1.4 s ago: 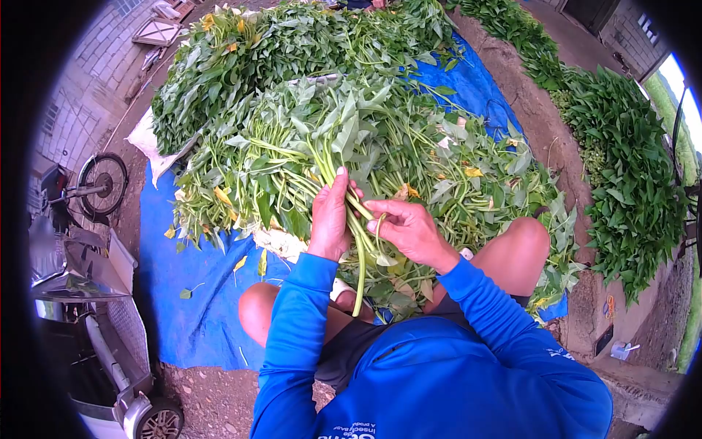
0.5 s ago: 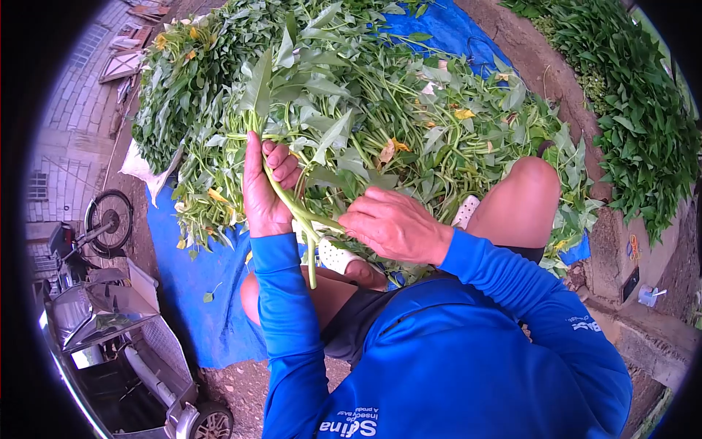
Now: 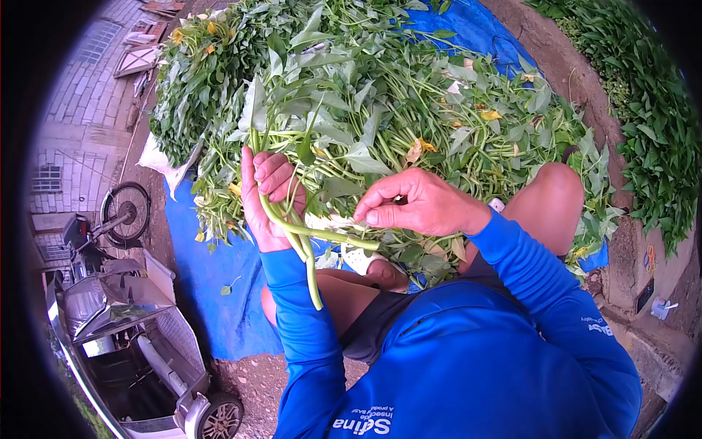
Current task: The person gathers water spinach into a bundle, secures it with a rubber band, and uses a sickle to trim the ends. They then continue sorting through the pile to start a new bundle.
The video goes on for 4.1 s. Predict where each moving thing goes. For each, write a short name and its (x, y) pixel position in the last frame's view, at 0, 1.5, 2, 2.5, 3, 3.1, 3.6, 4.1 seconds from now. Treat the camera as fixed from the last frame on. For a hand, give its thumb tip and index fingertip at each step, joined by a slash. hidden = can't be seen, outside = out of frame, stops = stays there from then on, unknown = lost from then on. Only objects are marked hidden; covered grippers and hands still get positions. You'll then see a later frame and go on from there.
bunch of water spinach: (267, 159) (238, 170) (230, 180) (263, 160) (316, 161) (300, 160) (284, 159) (265, 165)
water spinach stalk: hidden (383, 142) (380, 128) (362, 83) (324, 163) hidden hidden hidden
left hand: (244, 151)/(253, 168) (216, 165)/(233, 174) (216, 171)/(234, 182) (284, 155)/(292, 162) (321, 145)/(334, 155) (300, 146)/(311, 157) (263, 151)/(283, 155) (260, 151)/(276, 159)
right hand: (370, 223)/(358, 219) (389, 177)/(392, 174) (399, 157)/(397, 147) (398, 118)/(396, 110) (364, 169)/(358, 162) (385, 165)/(378, 163) (377, 238)/(370, 221) (409, 260)/(415, 260)

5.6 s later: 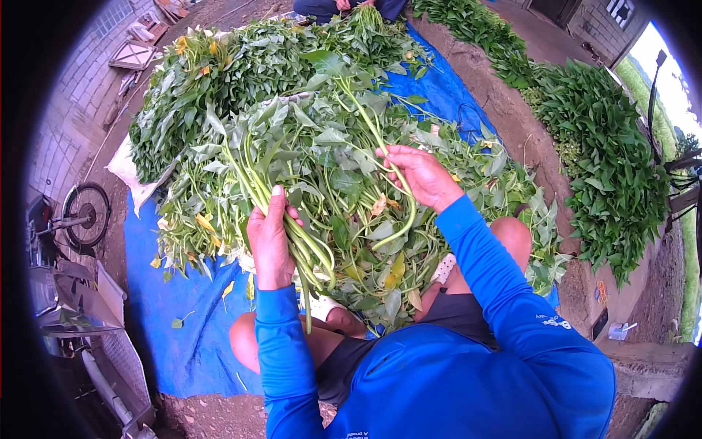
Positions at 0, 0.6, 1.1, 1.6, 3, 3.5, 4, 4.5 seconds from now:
bunch of water spinach: (261, 195) (270, 199) (274, 195) (315, 194) (216, 211) (234, 204) (249, 200) (314, 204)
water spinach stalk: (375, 137) (406, 173) (397, 167) (339, 202) hidden hidden hidden hidden
water spinach stalk: hidden hidden hidden hidden (339, 182) (377, 162) (401, 213) (361, 196)
left hand: (276, 188)/(283, 198) (283, 187)/(289, 197) (294, 191)/(295, 198) (331, 198)/(340, 201) (223, 197)/(229, 207) (246, 191)/(251, 198) (266, 192)/(270, 200) (341, 207)/(338, 207)
right hand: (389, 154)/(377, 150) (436, 183)/(438, 177) (437, 200)/(430, 198) (387, 248)/(378, 239) (338, 201)/(341, 199) (383, 193)/(379, 175) (424, 238)/(414, 220) (404, 200)/(396, 194)

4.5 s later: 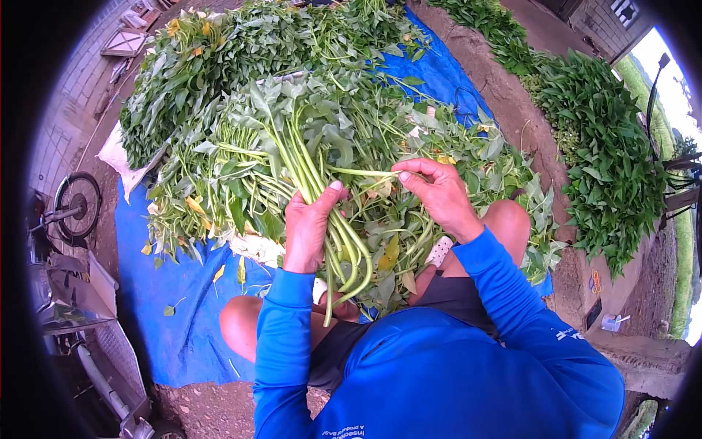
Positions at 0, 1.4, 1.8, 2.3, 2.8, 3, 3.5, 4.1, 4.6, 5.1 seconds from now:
bunch of water spinach: (307, 181) (337, 165) (310, 176) (299, 169) (324, 160) (328, 169) (285, 175) (269, 170) (260, 170) (255, 173)
water spinach stalk: (356, 172) (353, 192) hidden hidden hidden hidden hidden hidden hidden hidden
water spinach stalk: hidden hidden hidden (385, 173) (337, 167) (339, 176) (320, 189) (335, 176) (321, 182) hidden
left hand: (336, 183)/(332, 185) (359, 192)/(352, 187) (338, 181)/(330, 181) (328, 179)/(322, 183) (347, 181)/(348, 187) (345, 177)/(352, 180) (287, 164)/(295, 170) (270, 161)/(278, 165) (270, 159)/(276, 165) (276, 160)/(273, 168)
right hand: (402, 178)/(393, 171) (389, 214)/(396, 208) (459, 180)/(467, 165) (414, 209)/(407, 200) (383, 208)/(376, 194) (369, 214)/(362, 201) (363, 245)/(353, 230) (403, 199)/(384, 197) (394, 201)/(388, 211) (409, 280)/(402, 275)

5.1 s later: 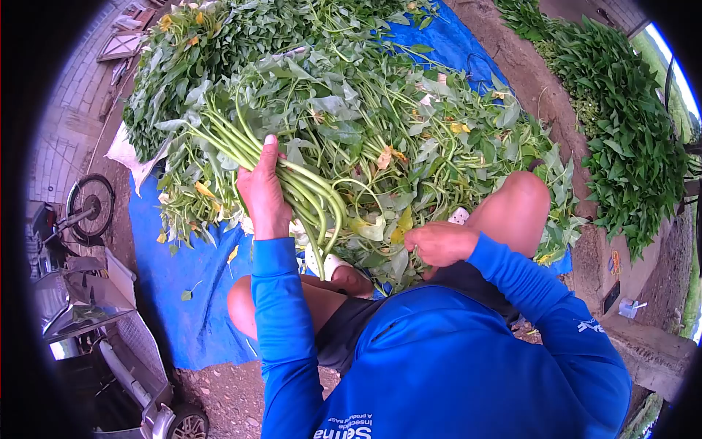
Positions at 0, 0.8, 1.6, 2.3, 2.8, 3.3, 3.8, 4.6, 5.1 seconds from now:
bunch of water spinach: (250, 154) (154, 198) (165, 197) (207, 175) (266, 157) (314, 147) (377, 152) (312, 126) (293, 160)
water spinach stalk: hidden hidden (313, 118) (419, 100) (435, 99) (340, 151) hidden hidden hidden
left hand: (270, 138)/(268, 147) (162, 179)/(166, 181) (168, 180)/(171, 183) (226, 163)/(228, 171) (296, 158)/(292, 163) (341, 161)/(344, 158) (402, 201)/(401, 188) (337, 169)/(328, 165) (319, 179)/(317, 188)
right hand: (420, 256)/(413, 250) (450, 139)/(453, 121) (334, 132)/(325, 134) (444, 117)/(431, 115) (459, 133)/(445, 125) (382, 213)/(370, 195) (392, 181)/(356, 163) (317, 109)/(301, 105) (352, 217)/(347, 209)

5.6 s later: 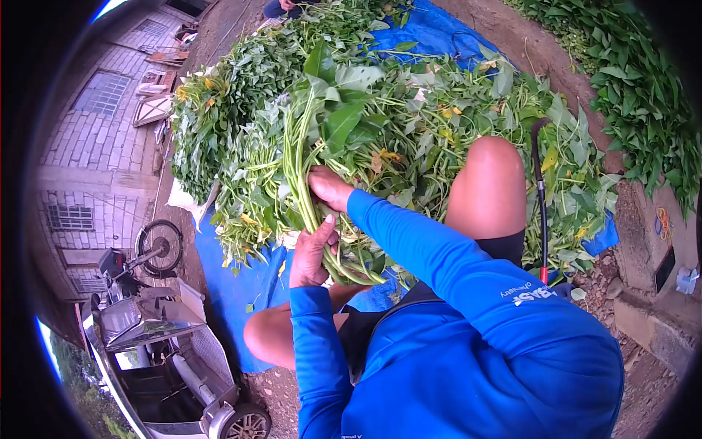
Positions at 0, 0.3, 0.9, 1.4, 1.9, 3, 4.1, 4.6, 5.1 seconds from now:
bunch of water spinach: (302, 176) (265, 190) (281, 174) (277, 184) (275, 190) (285, 190) (275, 198) (254, 195) (253, 201)
water spinach stalk: hidden hidden (407, 109) (361, 84) (312, 98) hidden hidden hidden hidden
left hand: (329, 217)/(328, 223) (281, 213)/(290, 222) (308, 196)/(309, 204) (304, 199)/(308, 207) (306, 200)/(310, 207) (313, 198)/(320, 199) (295, 206)/(298, 217) (276, 212)/(280, 222) (273, 210)/(277, 220)
right hand: (296, 175)/(292, 182) (298, 191)/(306, 195) (438, 121)/(443, 120) (383, 83)/(381, 85) (356, 131)/(355, 121) (302, 187)/(309, 181) (312, 185)/(313, 185) (347, 204)/(341, 199) (341, 233)/(341, 233)

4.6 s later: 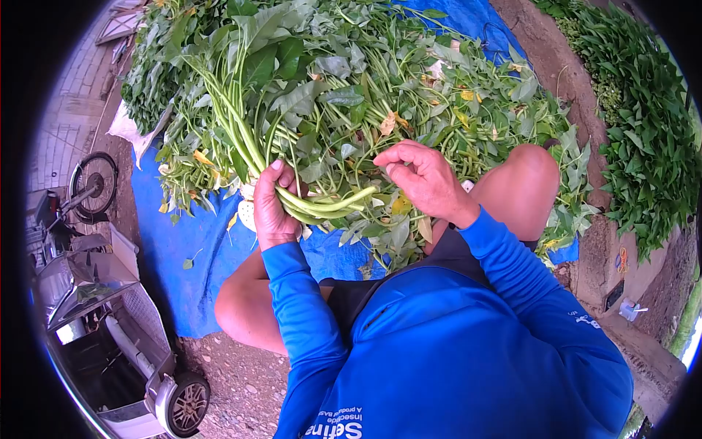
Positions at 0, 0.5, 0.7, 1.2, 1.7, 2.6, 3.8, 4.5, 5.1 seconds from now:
bunch of water spinach: (247, 132) (242, 140) (231, 144) (227, 136) (205, 141) (157, 183) (160, 185) (152, 210) (160, 202)
loose handful of water spinach: hidden hidden hidden hidden (366, 85) (366, 85) outside outside (287, 105)
left hand: (275, 161)/(276, 176) (269, 158)/(271, 173) (260, 160)/(263, 174) (260, 169)/(261, 191) (250, 168)/(256, 188) (202, 198)/(213, 219) (203, 196)/(212, 211) (195, 212)/(201, 225) (200, 211)/(208, 236)
right hand: (390, 174)/(379, 165) (370, 209)/(365, 207) (408, 209)/(404, 209) (360, 173)/(354, 168) (376, 146)/(378, 154) (357, 112)/(389, 74) outside (355, 10)/outside (351, 146)/(355, 148)

